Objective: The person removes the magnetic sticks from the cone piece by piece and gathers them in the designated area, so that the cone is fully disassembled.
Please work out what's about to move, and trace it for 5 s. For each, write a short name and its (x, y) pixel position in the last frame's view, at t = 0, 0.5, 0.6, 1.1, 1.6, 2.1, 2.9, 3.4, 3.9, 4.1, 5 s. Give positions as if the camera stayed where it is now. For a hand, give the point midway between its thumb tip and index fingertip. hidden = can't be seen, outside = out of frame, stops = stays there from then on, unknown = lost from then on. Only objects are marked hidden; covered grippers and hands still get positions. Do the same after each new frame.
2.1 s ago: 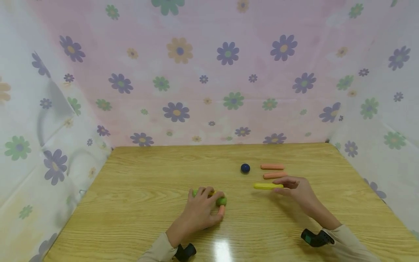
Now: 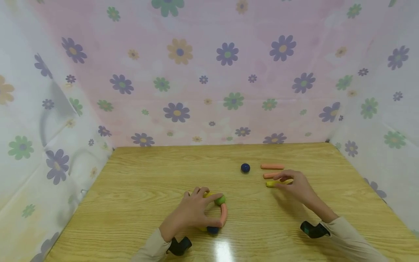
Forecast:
curved pink magnetic stick: (225, 214) (228, 213) (228, 214) (229, 212) (231, 215) (231, 214) (234, 212) (243, 209) (251, 210) (253, 212) (250, 219)
dark blue magnetic ball: (213, 229) (222, 229) (223, 229) (225, 229) (233, 230) (236, 227) (235, 226) (242, 221) (243, 220) (242, 220) (236, 224)
curved yellow magnetic stick: hidden (207, 233) (207, 234) (209, 235) (218, 241) (224, 242) (222, 239) (229, 233) (229, 231) (227, 231) (223, 229)
green magnetic ball: hidden hidden hidden hidden (201, 230) (207, 235) (205, 232) (212, 225) (213, 222) (211, 221) hidden
curved yellow magnetic stick: (208, 195) (207, 197) (207, 197) (204, 206) (202, 215) (203, 219) (200, 217) (202, 213) (201, 212) (200, 211) (198, 203)
green magnetic ball: (220, 199) (220, 200) (220, 200) (219, 200) (216, 204) (215, 204) (210, 201) (204, 196) (202, 195) (202, 194) (203, 191)
left hand: (227, 210) (225, 214) (224, 215) (226, 215) (220, 206) (221, 206) (216, 203) (210, 198) (208, 196) (207, 196) (230, 227)
right hand: (278, 183) (255, 197) (250, 201) (234, 208) (228, 209) (225, 208) (229, 206) (239, 203) (253, 204) (255, 208) (254, 221)

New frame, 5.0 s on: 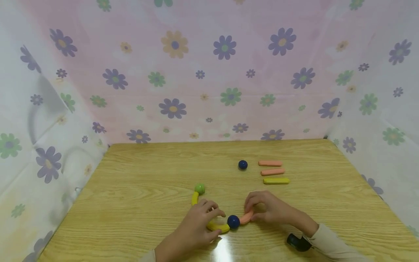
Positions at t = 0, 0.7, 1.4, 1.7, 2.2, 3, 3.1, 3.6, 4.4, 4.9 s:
curved pink magnetic stick: (247, 218) (243, 218) (245, 218) (245, 219) (246, 220) (260, 201) (263, 199) (274, 188) (291, 172) (294, 164)
right hand: (251, 219) (249, 219) (253, 216) (254, 216) (256, 217) (272, 200) (274, 199) (286, 187) (302, 172) (304, 165)

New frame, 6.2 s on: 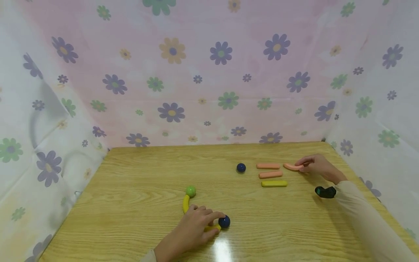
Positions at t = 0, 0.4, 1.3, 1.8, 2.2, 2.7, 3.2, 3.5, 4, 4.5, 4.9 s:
dark blue magnetic ball: (224, 221) (224, 221) (224, 221) (224, 221) (224, 221) (224, 221) (224, 221) (222, 219) (222, 219) (223, 219) (232, 212)
left hand: (227, 226) (227, 227) (225, 226) (218, 229) (211, 232) (209, 230) (206, 230) stops
right hand: (302, 167) (302, 167) (298, 169) (286, 180) (275, 188) (256, 205) (234, 219) (227, 221) (225, 221) (224, 222) (233, 214)

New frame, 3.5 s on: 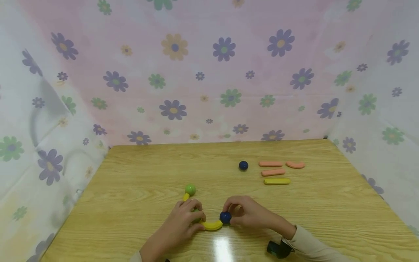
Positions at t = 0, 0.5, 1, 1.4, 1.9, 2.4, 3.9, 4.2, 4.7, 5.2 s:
dark blue magnetic ball: (225, 217) (225, 217) (226, 217) (236, 210) (240, 198) (238, 185) (230, 161) stops
right hand: (230, 219) (228, 220) (227, 220) (236, 212) (242, 200) (240, 186) (232, 161) stops

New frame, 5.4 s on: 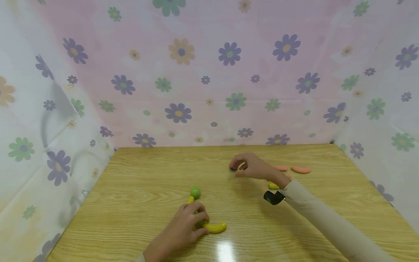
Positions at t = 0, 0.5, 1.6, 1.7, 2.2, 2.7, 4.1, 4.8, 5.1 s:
curved yellow magnetic stick: (215, 229) (215, 229) (220, 226) (220, 227) (220, 230) (219, 231) (246, 222) (267, 215) (278, 207)
right hand: (235, 172) (232, 199) (228, 228) (228, 229) (228, 233) (227, 235) (254, 226) (276, 217) (288, 210)

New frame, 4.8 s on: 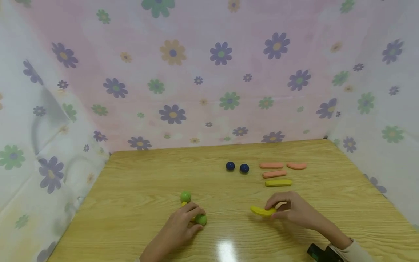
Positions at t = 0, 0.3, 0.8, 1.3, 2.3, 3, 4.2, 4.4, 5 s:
curved yellow magnetic stick: (263, 212) (274, 204) (287, 193) (299, 182) (302, 176) stops
curved yellow magnetic stick: (184, 205) (184, 205) (184, 205) (184, 205) (184, 205) (184, 205) (191, 214) (189, 212) (188, 210)
left hand: (209, 223) (209, 223) (209, 223) (209, 223) (209, 224) (208, 223) (204, 219) (201, 215) (198, 214)
right hand: (273, 214) (284, 207) (297, 195) (309, 185) (312, 176) (313, 172) (265, 184) (256, 190) (229, 210)

